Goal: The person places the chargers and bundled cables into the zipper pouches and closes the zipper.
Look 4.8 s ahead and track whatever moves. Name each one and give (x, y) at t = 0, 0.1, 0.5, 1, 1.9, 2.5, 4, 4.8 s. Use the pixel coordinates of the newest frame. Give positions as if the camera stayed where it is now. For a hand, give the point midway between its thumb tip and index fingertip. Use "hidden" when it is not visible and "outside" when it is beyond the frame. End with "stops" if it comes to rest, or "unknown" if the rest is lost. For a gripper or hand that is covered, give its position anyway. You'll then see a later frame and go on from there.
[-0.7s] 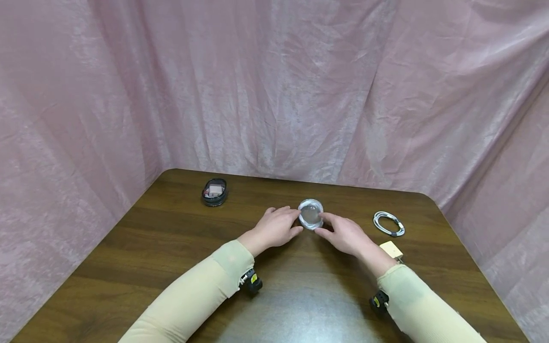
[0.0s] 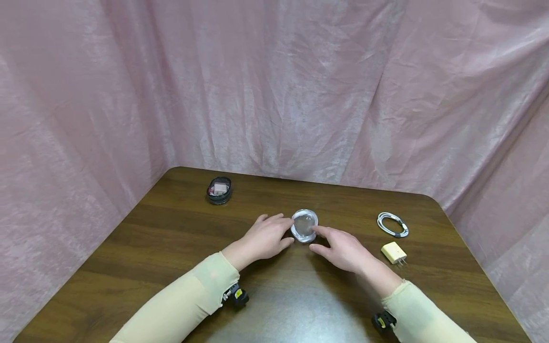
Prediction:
white zipper pouch with clear window: (305, 226) (303, 228) (301, 235) (299, 238) (303, 237) (302, 238) (297, 237) (294, 238)
left hand: (292, 230) (290, 233) (288, 239) (287, 241) (301, 242) (294, 240) (271, 226) (280, 232)
right hand: (308, 236) (307, 239) (305, 247) (306, 249) (307, 251) (305, 253) (309, 255) (304, 257)

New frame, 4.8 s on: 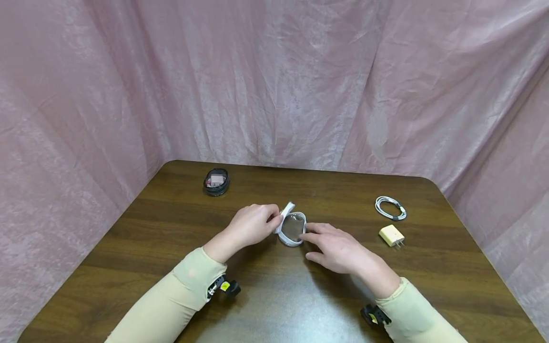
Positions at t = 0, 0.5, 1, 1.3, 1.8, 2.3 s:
right hand: (301, 245) (304, 246) (306, 246) (305, 245) (303, 243) (314, 234)

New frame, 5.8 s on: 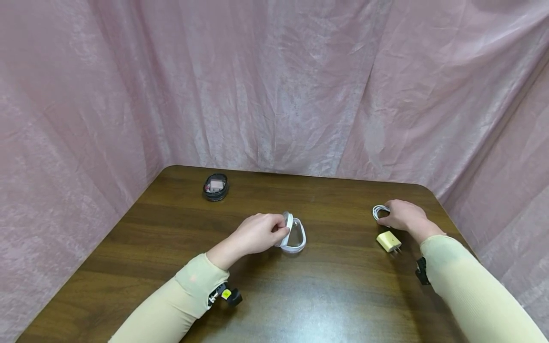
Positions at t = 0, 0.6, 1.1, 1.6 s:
coiled white cable: (383, 213) (381, 210) (374, 202) (360, 201)
right hand: (380, 216) (376, 211) (365, 200) (352, 199)

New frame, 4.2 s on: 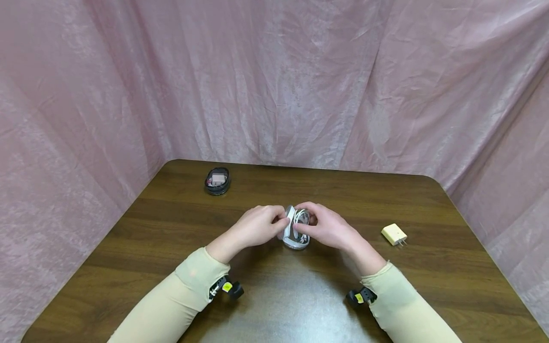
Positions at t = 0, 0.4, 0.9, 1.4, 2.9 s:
right hand: (292, 217) (291, 216) (290, 222) (291, 225) (292, 231)

